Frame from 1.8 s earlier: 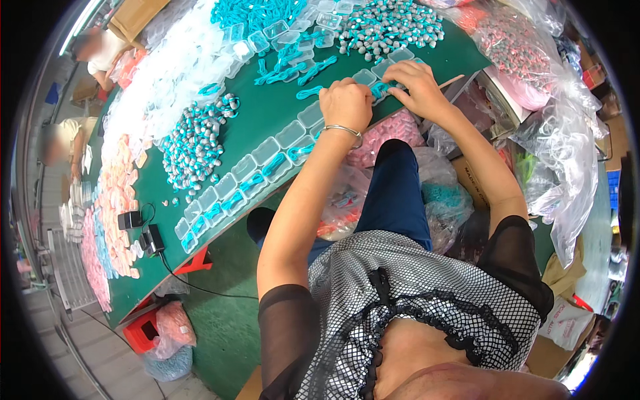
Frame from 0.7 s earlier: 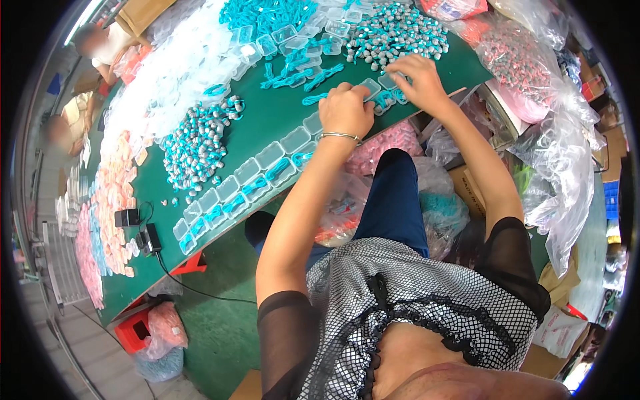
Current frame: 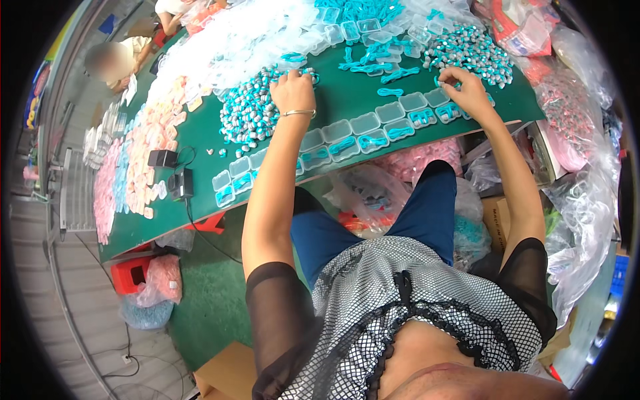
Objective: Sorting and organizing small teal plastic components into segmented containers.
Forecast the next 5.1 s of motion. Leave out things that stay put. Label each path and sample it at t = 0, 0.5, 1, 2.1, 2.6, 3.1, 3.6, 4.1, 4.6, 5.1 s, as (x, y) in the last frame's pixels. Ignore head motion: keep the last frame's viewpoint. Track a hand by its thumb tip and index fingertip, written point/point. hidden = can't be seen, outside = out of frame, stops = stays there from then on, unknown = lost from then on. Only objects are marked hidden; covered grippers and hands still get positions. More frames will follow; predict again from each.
teal and grey earplug: hidden (359, 94) (382, 119) (388, 118) (387, 111) (389, 106) (391, 117) (390, 112) (399, 123) hidden
teal and grey earplug: (440, 82) (432, 108) (405, 131) (406, 120) (401, 116) (398, 111) (397, 108) (401, 109) (405, 121) hidden
left hand: (305, 82)/(306, 81) (352, 97)/(353, 92) (377, 121)/(378, 119) (385, 125)/(385, 118) (387, 114)/(386, 109) (391, 109)/(387, 102) (388, 107)/(388, 104) (391, 118)/(390, 106) (392, 129)/(394, 118) (396, 128)/(397, 119)
right hand: (446, 85)/(442, 78) (436, 110)/(432, 103) (414, 133)/(410, 128) (414, 122)/(408, 114) (410, 122)/(406, 111) (403, 114)/(400, 102) (397, 108)/(390, 102) (405, 108)/(400, 101) (410, 121)/(409, 113) (410, 122)/(410, 117)

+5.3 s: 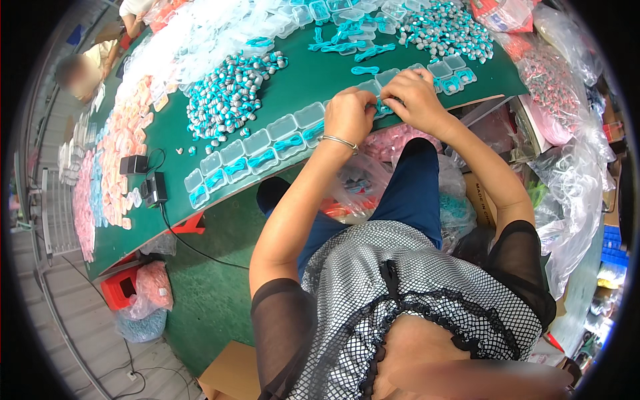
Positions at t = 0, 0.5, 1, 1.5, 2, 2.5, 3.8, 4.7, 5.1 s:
teal and grey earplug: hidden hidden hidden hidden hidden hidden (402, 40) (397, 49) (383, 71)
left hand: (372, 109)/(373, 101) (369, 105)/(370, 103) (369, 108)/(370, 105) (370, 110)/(369, 100) (371, 117)/(373, 107) (371, 119)/(367, 108) (270, 100)/(268, 96) (257, 101)/(259, 102) (259, 101)/(259, 102)
right hand: (388, 101)/(387, 96) (388, 101)/(385, 97) (387, 101)/(385, 98) (390, 95)/(386, 92) (389, 101)/(385, 99) (387, 108)/(381, 106) (406, 46)/(405, 41) (397, 52)/(395, 45) (386, 74)/(380, 68)

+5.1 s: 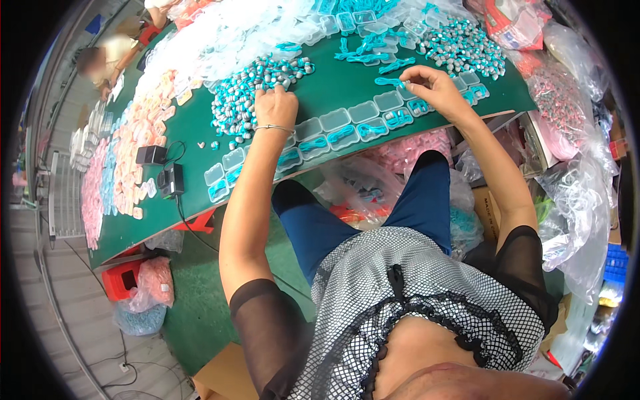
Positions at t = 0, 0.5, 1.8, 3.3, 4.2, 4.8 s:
teal and grey earplug: (404, 83) (387, 102) (379, 115) (375, 128) hidden hidden
teal and grey earplug: hidden hidden (334, 98) (369, 130) hidden hidden
left hand: (283, 103)/(283, 105) (284, 97)/(284, 93) (331, 102)/(330, 96) (361, 132)/(363, 134) (361, 131)/(358, 129) (368, 137)/(370, 129)
right hand: (407, 86)/(401, 80) (393, 105)/(388, 98) (387, 118)/(383, 111) (385, 126)/(384, 125) stops

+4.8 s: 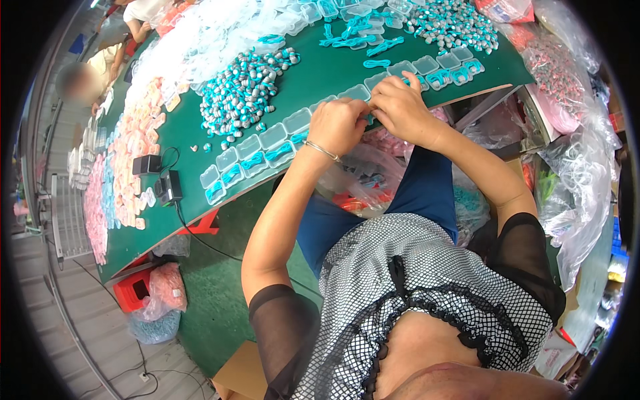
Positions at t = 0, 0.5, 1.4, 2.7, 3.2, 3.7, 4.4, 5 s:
left hand: (363, 122)/(363, 114) (367, 127)/(364, 124) (350, 114)/(347, 118) (356, 121)/(359, 113) (354, 120)/(359, 108) (353, 120)/(356, 108) (364, 125)/(362, 105) (363, 124)/(359, 114)

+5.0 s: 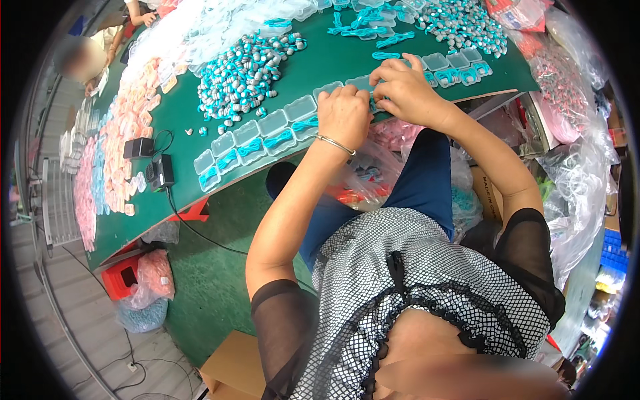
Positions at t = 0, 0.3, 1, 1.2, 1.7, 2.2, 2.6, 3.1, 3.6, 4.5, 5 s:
clear hinged plastic case with teal cord: (371, 96) (371, 96) (371, 92) (369, 91) (367, 84) (358, 74) (344, 66) stops
left hand: (368, 117)/(364, 105) (368, 118)/(365, 99) (363, 112)/(355, 70) (364, 107)/(352, 62) (361, 93)/(356, 84) (353, 82)/(349, 71) (307, 79)/(303, 66) (275, 84)/(281, 77) (280, 68)/(280, 61) (267, 70)/(264, 68) (281, 75)/(281, 67)
right hand: (380, 102)/(383, 101) (383, 103)/(386, 99) (374, 80)/(372, 68) (373, 78)/(373, 69) (375, 91)/(367, 77) (364, 77)/(357, 67) (357, 52)/(354, 42) (367, 37)/(366, 31) (373, 36)/(371, 29) (459, 30)/(456, 25) (448, 45)/(447, 41)

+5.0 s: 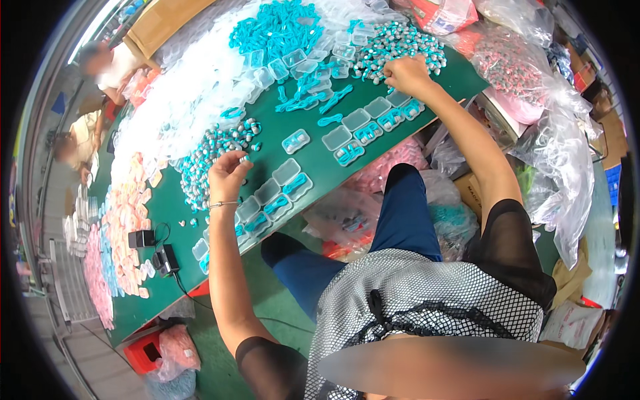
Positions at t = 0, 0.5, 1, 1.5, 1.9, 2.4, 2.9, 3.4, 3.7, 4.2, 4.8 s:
teal and grey earplug: (244, 159) (258, 177) (283, 190) (292, 189) (293, 187) (295, 185) (300, 185) (300, 185) (300, 185) hidden hidden
teal and grey earplug: (387, 77) (389, 69) (328, 134) (311, 163) (308, 171) (308, 178) (310, 177) (310, 177) (310, 177) hidden hidden
teal and grey earplug: hidden hidden hidden hidden hidden hidden (311, 160) (313, 161) (313, 160) (284, 199) (282, 203)
teal and grey earplug: hidden (254, 149) (254, 149) (254, 149) (254, 149) (254, 149) (254, 149) (259, 142) (262, 165) (270, 210) (275, 210)
left hand: (247, 161)/(245, 154) (261, 180)/(256, 174) (289, 189)/(288, 186) (296, 190)/(296, 187) (297, 188)/(296, 185) (299, 187)/(296, 184) (286, 182)/(280, 176) (255, 146)/(259, 140) (259, 145)/(259, 142) (272, 212)/(269, 209) (266, 203)/(264, 200)
right hand: (389, 81)/(388, 77) (394, 75)/(393, 72) (335, 132)/(332, 129) (317, 162)/(313, 158) (313, 171)/(311, 167) (313, 176)/(312, 174) (320, 152)/(313, 148) (321, 159)/(314, 157) (323, 159)/(317, 156) (295, 198)/(290, 196) (291, 198)/(287, 195)

